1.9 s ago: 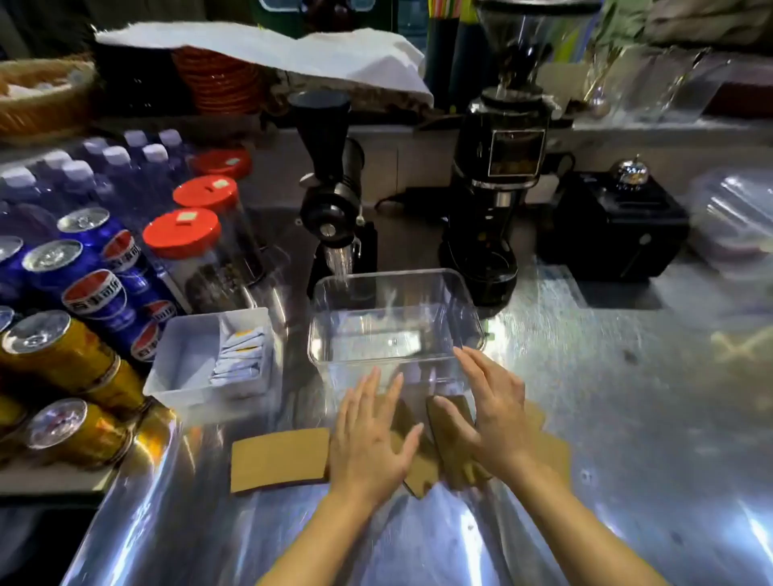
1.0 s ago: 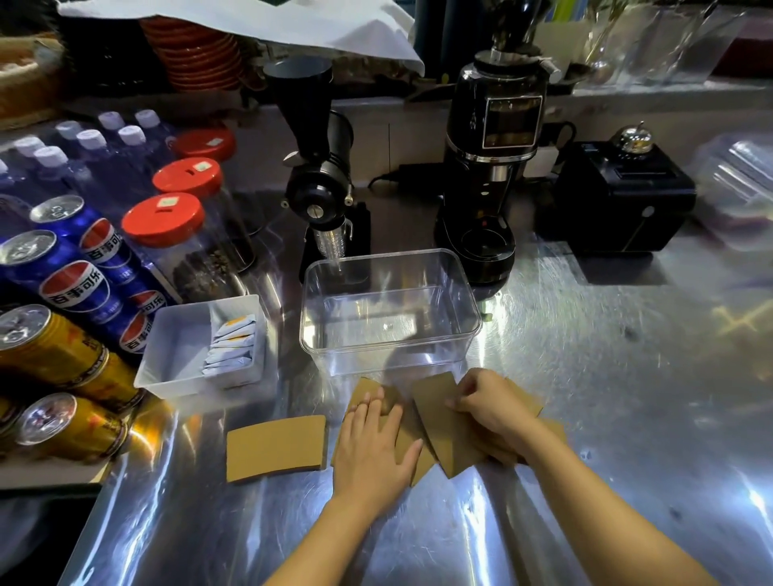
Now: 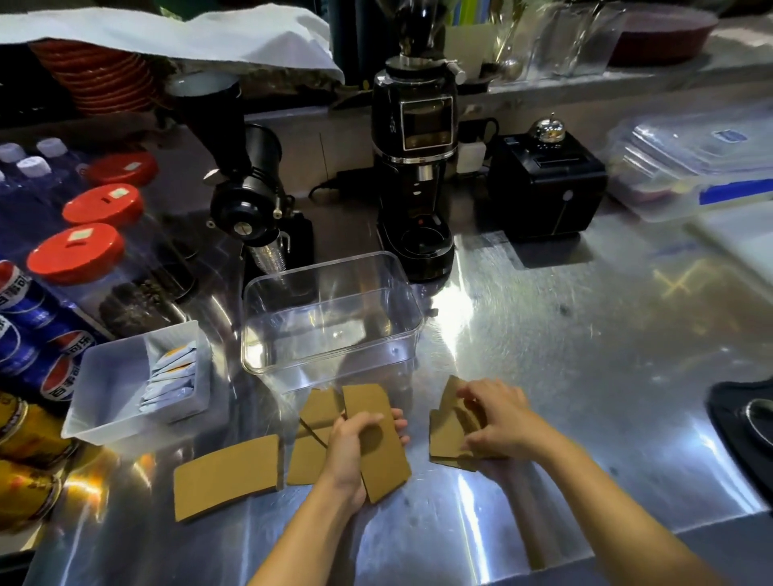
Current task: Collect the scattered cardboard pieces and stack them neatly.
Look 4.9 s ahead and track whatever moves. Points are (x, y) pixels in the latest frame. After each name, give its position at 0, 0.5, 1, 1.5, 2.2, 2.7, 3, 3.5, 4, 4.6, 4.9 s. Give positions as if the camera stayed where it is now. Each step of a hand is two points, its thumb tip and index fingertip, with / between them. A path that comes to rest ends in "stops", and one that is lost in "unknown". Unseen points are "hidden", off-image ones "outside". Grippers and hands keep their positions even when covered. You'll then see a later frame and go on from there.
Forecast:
brown cardboard cup sleeves: (376, 441) (385, 446) (377, 444) (369, 453) (354, 457) (319, 489) (298, 498) (318, 478) (348, 469) (290, 503) (282, 507)
brown cardboard cup sleeve: (465, 435) (480, 428) (385, 431) hidden hidden hidden hidden hidden hidden hidden hidden
brown cardboard cup sleeve: (457, 405) (457, 405) (457, 405) (457, 424) (395, 436) (298, 493) (267, 506) (302, 485) hidden hidden hidden
brown cardboard cup sleeve: (324, 413) (324, 413) (324, 413) (324, 413) (324, 413) (324, 413) (333, 416) (369, 413) (352, 458) (292, 497) (285, 501)
brown cardboard cup sleeve: (309, 459) (309, 459) (309, 459) (309, 459) (309, 459) (309, 459) (309, 459) (309, 459) (309, 459) (295, 441) (292, 459)
left hand: (387, 418)/(396, 413) (394, 406)/(402, 408) (397, 412)/(413, 411) (374, 414)/(390, 413) (359, 406)/(390, 417) (333, 448)/(352, 434) (300, 449)/(305, 423) (306, 426)/(305, 418) (354, 446)/(367, 430) (286, 460)/(281, 429) (275, 462)/(276, 434)
right hand: (457, 444)/(456, 395) (471, 411)/(481, 413) (396, 421)/(400, 412) (442, 426)/(462, 372) (399, 399)/(403, 378) (330, 405)/(341, 398) (333, 446)/(355, 402) (370, 407)/(382, 401) (358, 447)/(364, 440) (320, 449)/(338, 403) (324, 449)/(342, 409)

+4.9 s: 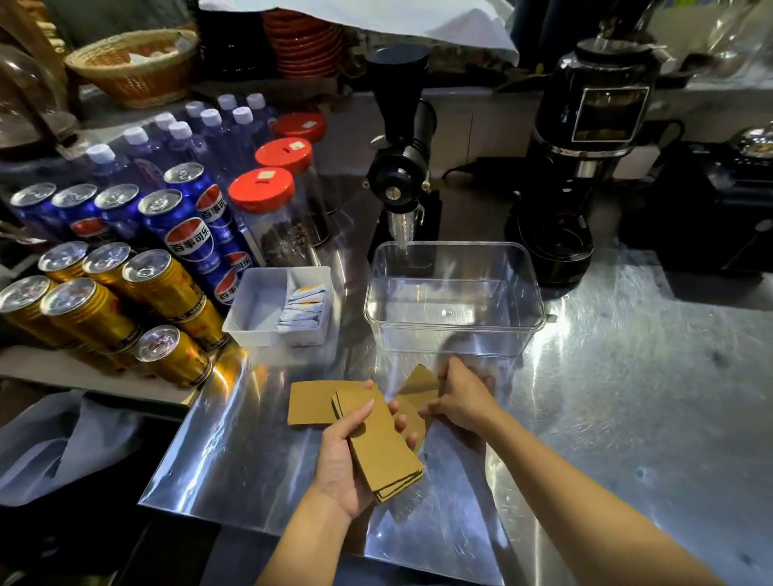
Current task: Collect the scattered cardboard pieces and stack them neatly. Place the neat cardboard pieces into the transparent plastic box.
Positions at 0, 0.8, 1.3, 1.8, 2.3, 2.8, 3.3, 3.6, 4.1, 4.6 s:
brown cardboard cup sleeves: (379, 443) (448, 447) (460, 462) (478, 422) (481, 426) (479, 425) (478, 427) (479, 427) (462, 406) (347, 388)
brown cardboard cup sleeve: (417, 401) (510, 454) hidden hidden hidden hidden hidden hidden hidden hidden
left hand: (382, 404)/(383, 381) (439, 388)/(475, 416) (476, 485)/(480, 431) (461, 409)/(461, 408) (438, 392)/(459, 394) (460, 413)/(459, 414) (438, 435)/(444, 422) (438, 433)/(445, 421) (419, 405)/(423, 385) (309, 385)/(313, 369)
right hand: (413, 411)/(438, 381) (457, 392)/(455, 386) (464, 442)/(464, 415) (490, 412)/(498, 408) (499, 398)/(499, 407) (503, 401)/(506, 422) (500, 414)/(502, 407) (511, 443)/(518, 409) (504, 416)/(508, 395) (384, 394)/(386, 380)

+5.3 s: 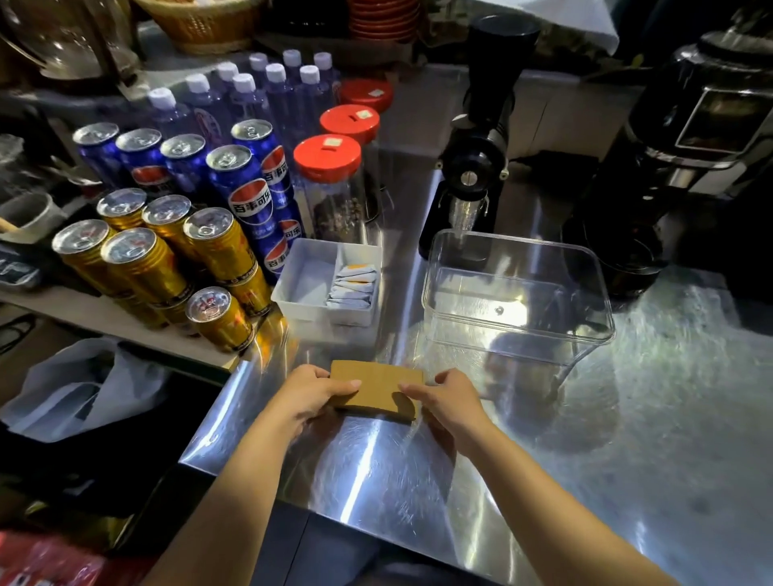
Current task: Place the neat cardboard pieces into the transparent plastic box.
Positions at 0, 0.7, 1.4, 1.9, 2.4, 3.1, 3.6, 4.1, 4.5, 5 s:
brown cardboard cup sleeves: (377, 388) (486, 389) (510, 407) (507, 409) (507, 411) (509, 414) (510, 415) (534, 314) (516, 261) (496, 280)
left hand: (363, 381)/(346, 385) (470, 402)/(463, 372) (502, 398)/(491, 376) (478, 364)/(494, 372) (495, 380)/(495, 386) (479, 426)/(479, 386) (474, 424)/(478, 386) (495, 316)/(494, 283) (491, 258)/(498, 258) (473, 273)/(471, 278)
right hand: (397, 384)/(425, 389) (508, 414)/(514, 389) (526, 406)/(536, 389) (549, 389)/(533, 396) (554, 394)/(540, 413) (536, 407)/(542, 390) (544, 446)/(551, 413) (577, 336)/(587, 307) (552, 271)/(552, 268) (525, 286)/(534, 285)

